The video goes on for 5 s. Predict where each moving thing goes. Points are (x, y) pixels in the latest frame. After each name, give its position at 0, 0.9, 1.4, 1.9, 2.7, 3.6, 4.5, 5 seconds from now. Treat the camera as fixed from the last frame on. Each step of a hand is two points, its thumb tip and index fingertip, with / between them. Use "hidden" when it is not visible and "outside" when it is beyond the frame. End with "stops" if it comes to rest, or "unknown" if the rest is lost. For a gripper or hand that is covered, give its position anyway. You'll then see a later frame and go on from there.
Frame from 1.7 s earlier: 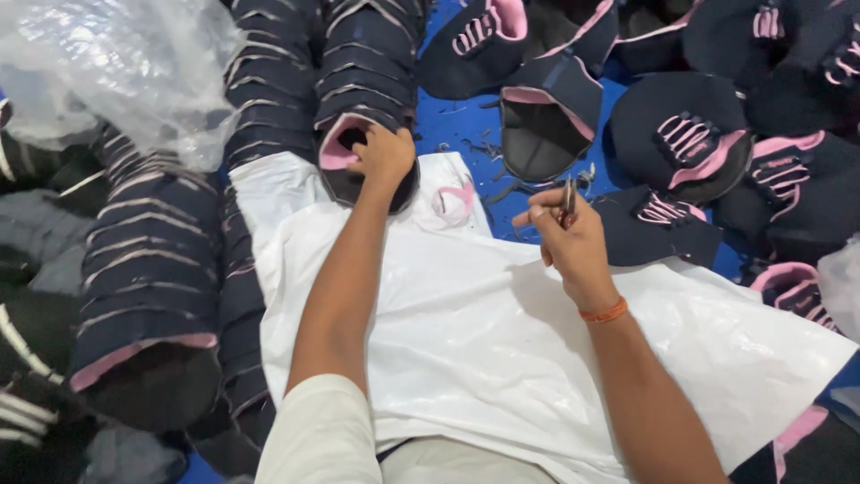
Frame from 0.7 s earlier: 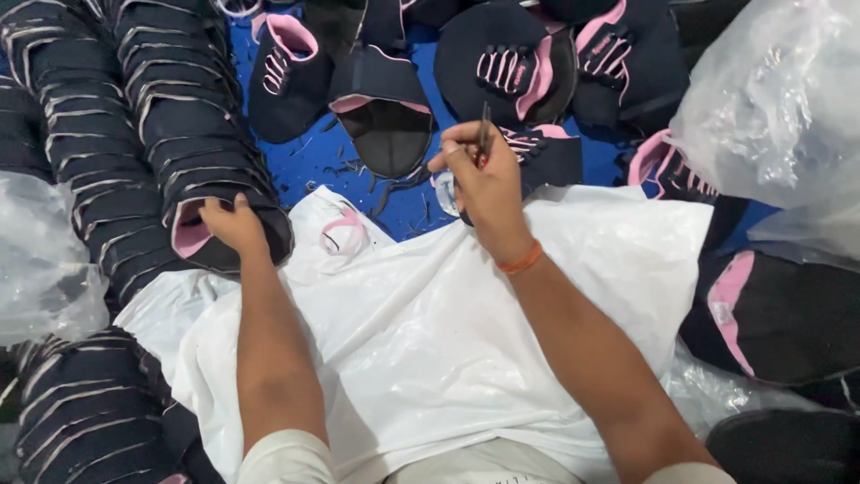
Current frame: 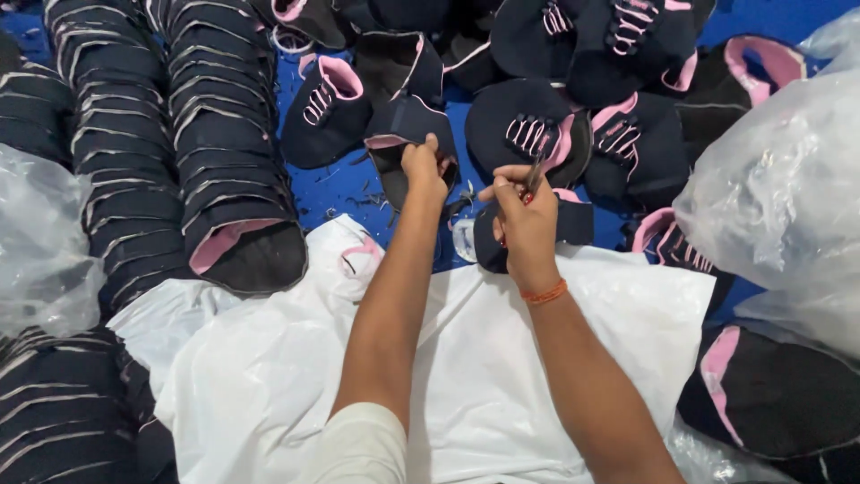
metal thread snips with red handle: (535, 180) (508, 205) (497, 200) (494, 198) (510, 209) (476, 245) (476, 228) (472, 228)
navy shoe upper with pink lining: (408, 141) (414, 261) (401, 245) (397, 244) (413, 208) (422, 234) (431, 265) (416, 283)
left hand: (433, 131)/(433, 137) (403, 288)/(417, 270) (397, 276)/(412, 259) (395, 276)/(409, 255) (424, 285)/(402, 227) (389, 266)/(400, 254) (381, 242)/(369, 234) (425, 254)/(425, 238)
right hand: (500, 176)/(499, 172) (470, 246)/(478, 209) (460, 249)/(458, 204) (458, 245)/(458, 197) (468, 219)/(477, 186) (453, 243)/(456, 240) (459, 239)/(475, 233) (456, 243)/(455, 242)

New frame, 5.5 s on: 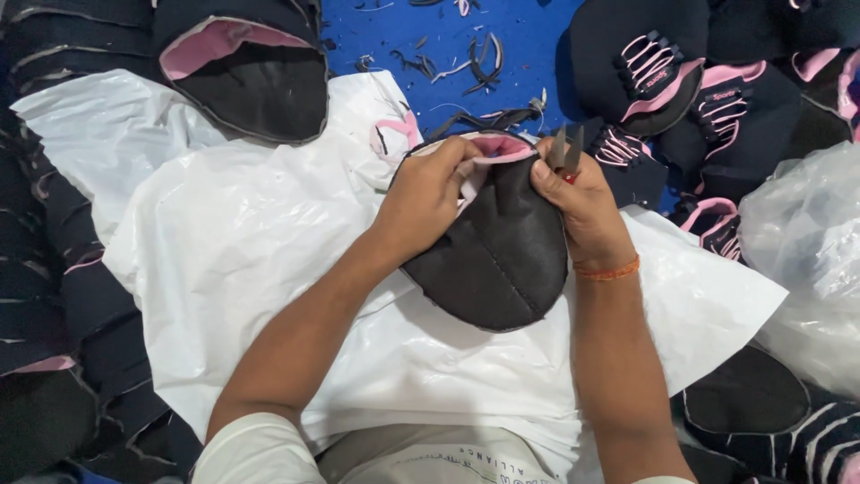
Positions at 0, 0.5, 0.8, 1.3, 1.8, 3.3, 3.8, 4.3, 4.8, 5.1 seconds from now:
metal thread snips with red handle: (567, 155) (597, 176) (564, 168) (573, 183) (649, 139) (544, 164) (560, 156) (533, 163) (553, 180) (541, 181)
navy shoe upper with pink lining: (486, 226) (523, 229) (499, 224) (493, 239) (452, 229) (463, 226) (462, 196) (447, 200) (477, 236) (463, 230)
left hand: (470, 167)/(478, 158) (521, 225)/(530, 189) (510, 179)/(511, 157) (499, 200)/(496, 166) (465, 191)/(471, 186) (480, 187)/(491, 175) (481, 178)/(491, 164) (485, 189)/(471, 159) (486, 230)/(500, 204) (501, 231)/(513, 193)
right hand: (537, 164)/(534, 160) (559, 182)/(554, 177) (541, 179)/(536, 173) (551, 189)/(534, 189) (618, 146)/(612, 165) (507, 185)/(501, 145) (520, 173)/(531, 122) (494, 177)/(505, 137) (514, 212)/(499, 169) (505, 215)/(499, 170)

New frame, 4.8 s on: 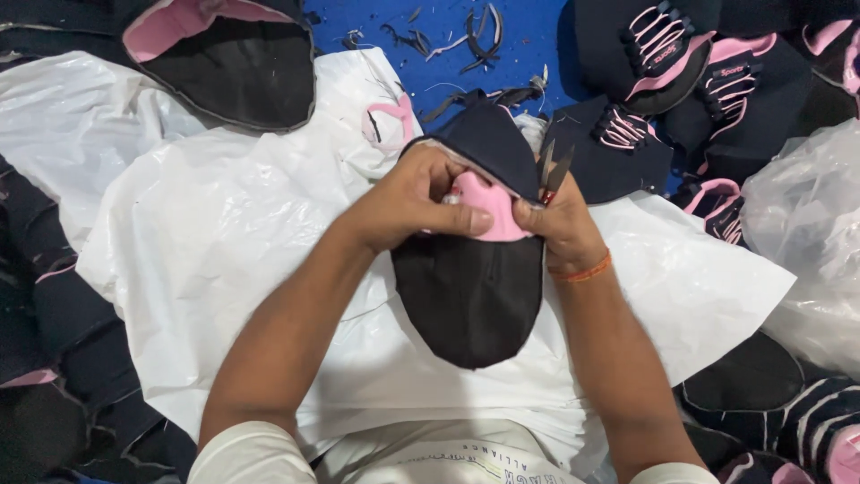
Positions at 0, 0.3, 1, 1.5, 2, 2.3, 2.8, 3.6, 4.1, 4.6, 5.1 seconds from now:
metal thread snips with red handle: (552, 172) (539, 172) (536, 188) (560, 176) (565, 160) (561, 160) (554, 153) (558, 131) (619, 132) (707, 133) (841, 135)
navy shoe upper with pink lining: (473, 231) (460, 225) (471, 221) (466, 238) (462, 184) (461, 194) (465, 193) (502, 156) outside outside outside
navy shoe upper with pink lining: (611, 145) (611, 145) (611, 145) (611, 145) (611, 145) (611, 145) (611, 145) (611, 145) (611, 145) (624, 154) (663, 109)
left hand: (482, 226)/(497, 197) (498, 228)/(511, 187) (475, 211)/(491, 181) (477, 232)/(496, 196) (475, 215)/(473, 155) (474, 204)/(460, 163) (472, 184)/(459, 161) (471, 186)/(497, 176) (479, 149)/(501, 142) (480, 161)/(502, 155) (507, 157)/(475, 59)
right hand: (512, 207)/(496, 159) (502, 209)/(495, 160) (506, 224)/(504, 176) (510, 213)/(512, 176) (529, 166)/(529, 142) (515, 169)/(519, 144) (527, 164)/(521, 140) (537, 133)/(548, 112) outside (627, 205)/(659, 151) (739, 120)/(770, 112)

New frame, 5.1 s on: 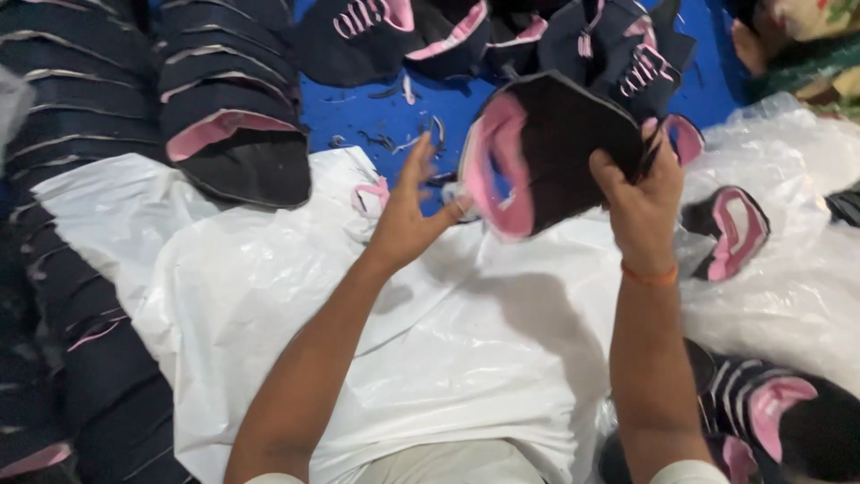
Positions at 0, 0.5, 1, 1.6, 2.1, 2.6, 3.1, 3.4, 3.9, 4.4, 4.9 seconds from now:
metal thread snips with red handle: (650, 151) (611, 155) (613, 157) (611, 161) (554, 174) (567, 184) (559, 189) (517, 204) (541, 193) (545, 200) (505, 216)
navy shoe upper with pink lining: (554, 155) (523, 184) (524, 184) (523, 184) (476, 153) (482, 181) (475, 196) (464, 214) (465, 196) (455, 187) (426, 170)
left hand: (462, 202)/(428, 140) (467, 221)/(457, 145) (467, 226)/(454, 140) (472, 226)/(457, 139) (488, 217)/(463, 152) (441, 184)/(421, 145) (451, 212)/(451, 202) (464, 231)/(468, 208) (467, 213)/(460, 198) (460, 205)/(450, 197) (435, 187)/(422, 184)
right hand: (597, 153)/(611, 146) (576, 161)/(577, 137) (578, 164)/(579, 145) (578, 163)/(582, 135) (535, 166)/(531, 165) (543, 197)/(526, 167) (532, 196)/(519, 173) (492, 213)/(479, 195) (508, 191)/(513, 192) (510, 187)/(527, 181) (473, 223)/(485, 185)

